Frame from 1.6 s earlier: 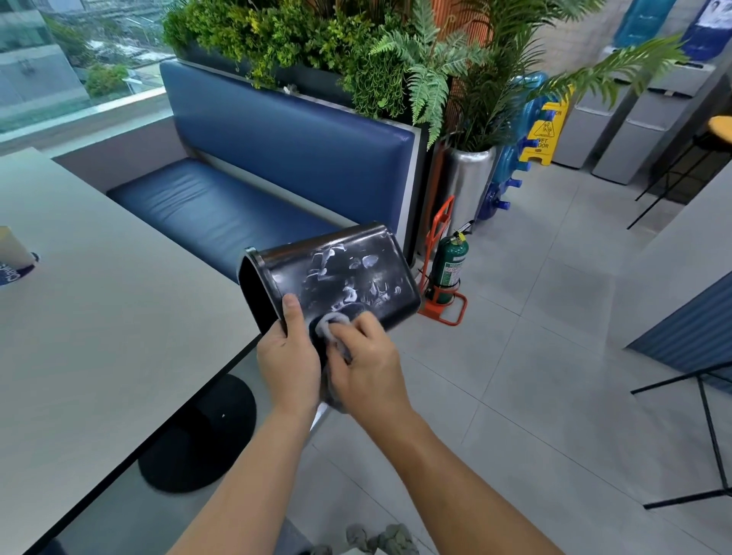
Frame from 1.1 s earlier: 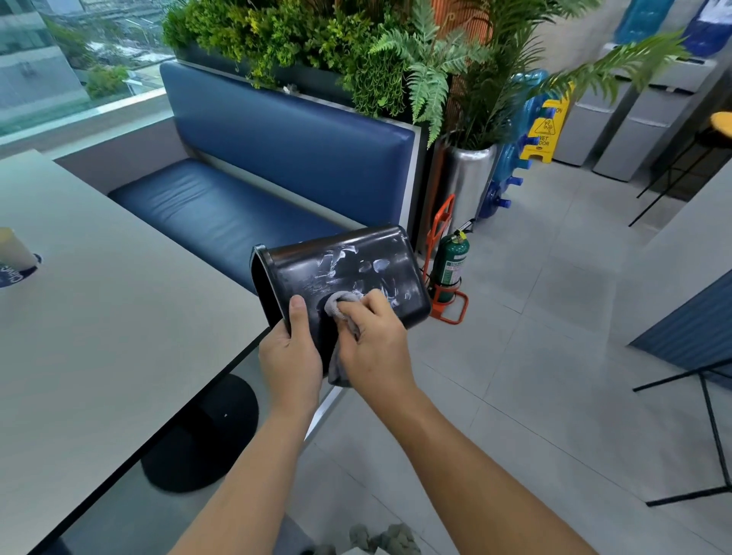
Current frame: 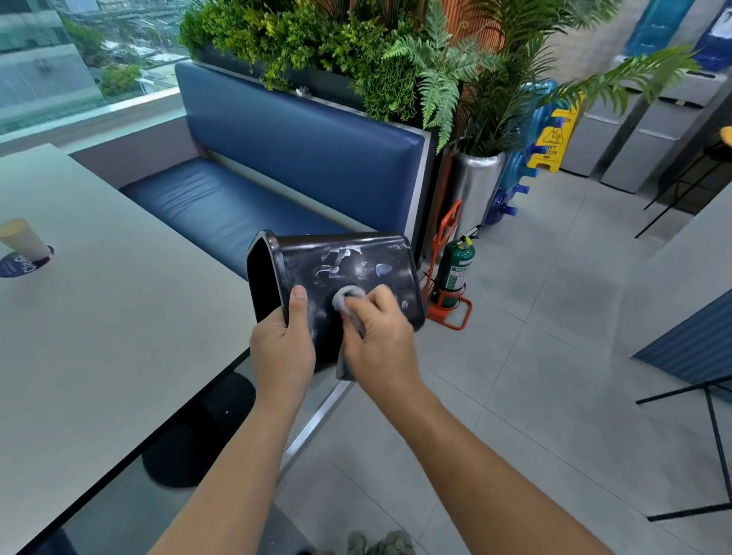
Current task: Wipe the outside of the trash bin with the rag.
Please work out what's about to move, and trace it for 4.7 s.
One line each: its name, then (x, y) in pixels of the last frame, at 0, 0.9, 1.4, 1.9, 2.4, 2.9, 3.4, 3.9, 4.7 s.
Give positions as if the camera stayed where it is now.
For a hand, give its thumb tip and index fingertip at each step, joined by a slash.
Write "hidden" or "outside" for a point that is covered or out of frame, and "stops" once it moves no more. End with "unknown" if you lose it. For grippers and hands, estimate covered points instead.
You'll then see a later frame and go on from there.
black plastic trash bin: (334, 288) (328, 291) (328, 290) (334, 295) (356, 295) (355, 292) (360, 291) (356, 293) (362, 286)
gray rag: (348, 307) (345, 289) (342, 282) (371, 275) (395, 267) (392, 277) (390, 267) (393, 273) (344, 278)
left hand: (297, 287)/(301, 340) (306, 288)/(304, 338) (301, 290)/(298, 342) (308, 290)/(293, 342) (329, 288)/(308, 341) (324, 287)/(304, 335) (332, 287)/(312, 337) (329, 289)/(310, 337) (324, 288)/(339, 330)
right hand: (348, 308)/(344, 305) (345, 289)/(340, 288) (338, 280)/(336, 283) (372, 255)/(370, 262) (394, 248)/(393, 254) (387, 267)/(388, 276) (389, 251)/(390, 265) (398, 258)/(395, 259) (351, 287)/(341, 271)

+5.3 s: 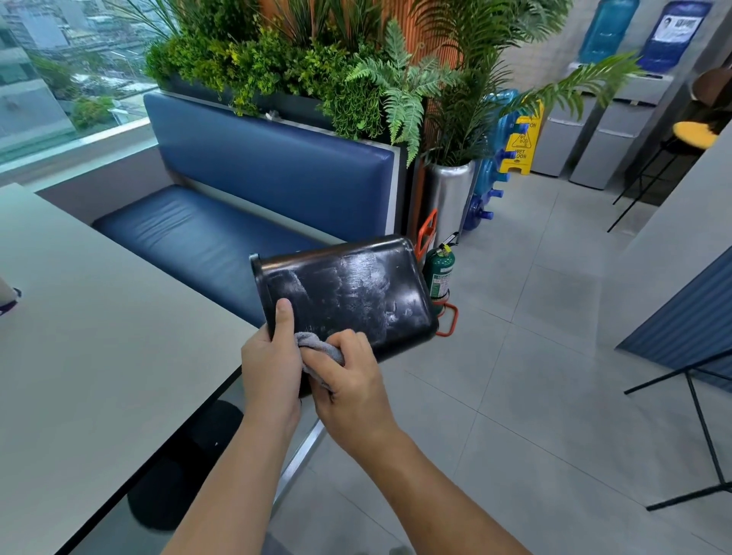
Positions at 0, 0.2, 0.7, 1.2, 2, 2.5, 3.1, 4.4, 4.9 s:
black plastic trash bin: (343, 303) (320, 306) (314, 307) (311, 311) (317, 319) (316, 317) (326, 312) (321, 322) (336, 344)
gray rag: (318, 348) (339, 337) (383, 315) (386, 312) (386, 303) (368, 321) (321, 337) (392, 305) (405, 339)
left hand: (282, 300)/(310, 329) (258, 309)/(283, 320) (255, 306)/(281, 314) (257, 315)/(281, 332) (267, 313)/(290, 335) (264, 311)/(287, 325) (271, 306)/(298, 332) (255, 305)/(291, 309) (273, 286)/(312, 305)
right hand: (323, 360)/(306, 347) (343, 344)/(336, 334) (380, 320)/(375, 316) (381, 315)/(378, 312) (378, 308)/(377, 300) (363, 312)/(362, 314) (322, 340)/(315, 331) (390, 297)/(396, 281) (410, 314)/(402, 306)

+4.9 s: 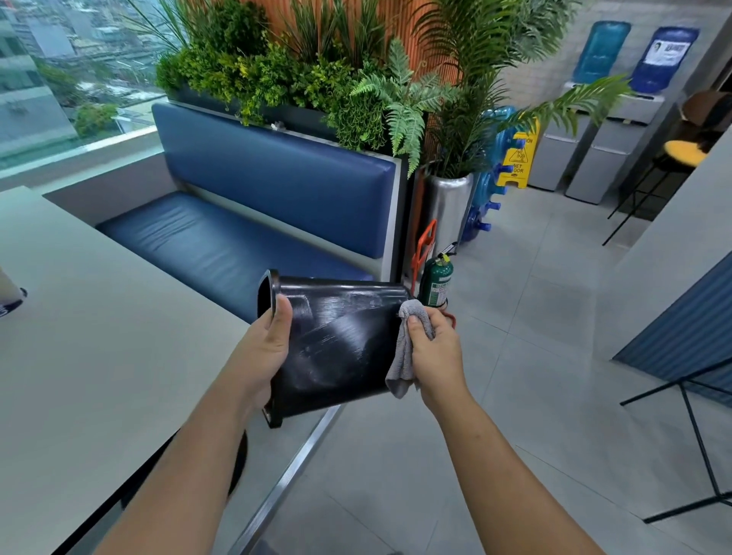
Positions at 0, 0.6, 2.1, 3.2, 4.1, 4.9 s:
black plastic trash bin: (341, 342) (325, 377) (355, 351) (340, 334) (355, 319) (375, 346)
gray rag: (406, 340) (396, 357) (299, 324) (296, 326) (427, 285) (325, 338)
left hand: (284, 284)/(318, 305) (272, 294)/(300, 315) (296, 285)/(308, 308) (278, 278)/(300, 297) (285, 291)/(292, 297) (311, 313)/(310, 320)
right hand: (411, 316)/(404, 308) (398, 330)/(392, 322) (308, 330)/(303, 322) (315, 344)/(298, 322) (433, 304)/(431, 286) (340, 351)/(327, 328)

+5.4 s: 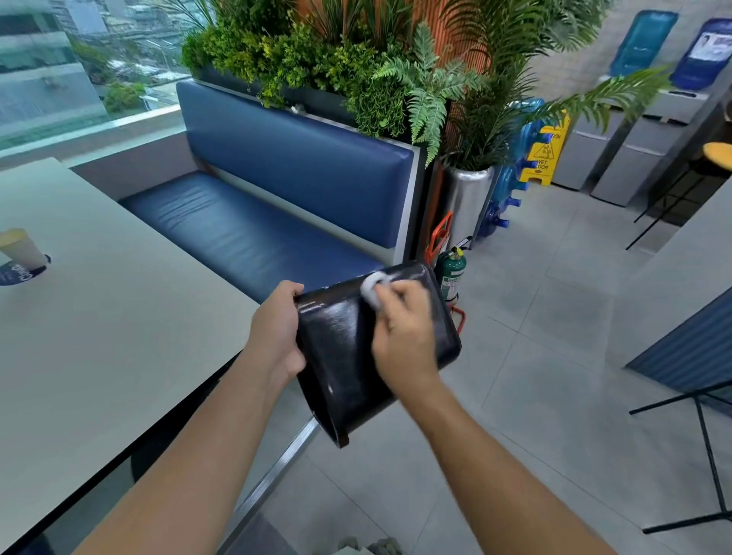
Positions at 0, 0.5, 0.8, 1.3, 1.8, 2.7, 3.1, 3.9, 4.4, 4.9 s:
black plastic trash bin: (368, 343) (361, 347) (383, 333) (375, 326) (365, 330) (346, 325) (344, 326) (347, 290) (342, 305) (353, 295)
gray rag: (374, 288) (413, 277) (344, 295) (343, 304) (329, 296) (395, 275) (420, 285) (344, 363) (444, 294) (351, 324)
left hand: (311, 291)/(312, 297) (306, 290)/(306, 296) (318, 285)/(322, 293) (313, 276)/(315, 283) (322, 264)/(333, 284) (291, 256)/(306, 267) (284, 254)/(288, 267) (274, 247)/(268, 257) (270, 258)/(267, 264) (277, 266)/(266, 272)
right hand: (389, 304)/(378, 281) (423, 290)/(419, 271) (360, 306)/(348, 284) (359, 313)/(345, 295) (343, 311)/(330, 291) (415, 305)/(398, 270) (435, 312)/(423, 280) (367, 379)/(347, 360) (454, 305)/(452, 277) (375, 343)/(353, 323)

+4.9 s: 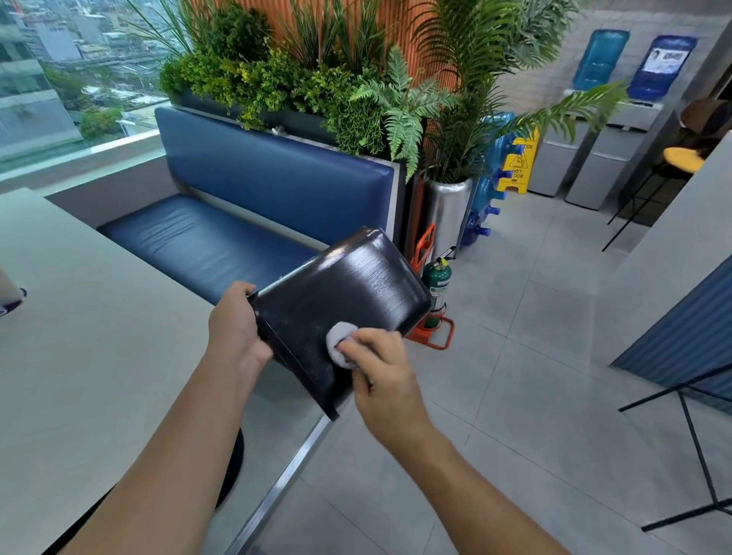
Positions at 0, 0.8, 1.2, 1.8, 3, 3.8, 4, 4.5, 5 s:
black plastic trash bin: (341, 315) (337, 326) (350, 321) (366, 329) (369, 313) (331, 341) (332, 341) (339, 336) (346, 336)
gray rag: (341, 343) (393, 289) (303, 351) (325, 339) (436, 349) (400, 391) (412, 387) (395, 274) (310, 287)
left hand: (264, 290)/(253, 297) (265, 288)/(260, 299) (271, 295)/(267, 305) (295, 293)/(298, 302) (342, 309)/(359, 307) (293, 290)/(317, 303) (279, 291)/(301, 310) (271, 293)/(306, 325) (281, 299)/(316, 320)
right hand: (366, 361)/(343, 343) (401, 309)/(394, 287) (325, 359)/(308, 347) (352, 352)/(331, 338) (441, 313)/(435, 325) (408, 364)/(410, 365) (419, 362)/(420, 356) (401, 263)/(394, 268) (309, 300)/(306, 298)

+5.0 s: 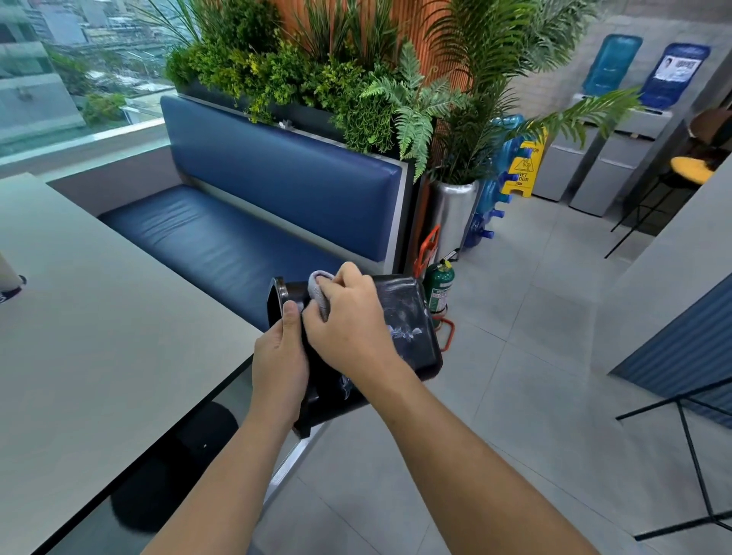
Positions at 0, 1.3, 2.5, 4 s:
black plastic trash bin: (355, 341) (324, 309) (324, 310) (333, 325)
gray rag: (320, 289) (312, 375) (373, 339) (395, 330)
left hand: (289, 301)/(325, 323) (241, 279)/(278, 308) (244, 283)/(256, 335) (257, 296)/(277, 341)
right hand: (319, 303)/(315, 300) (314, 386)/(303, 372) (368, 342)/(365, 340) (391, 328)/(388, 323)

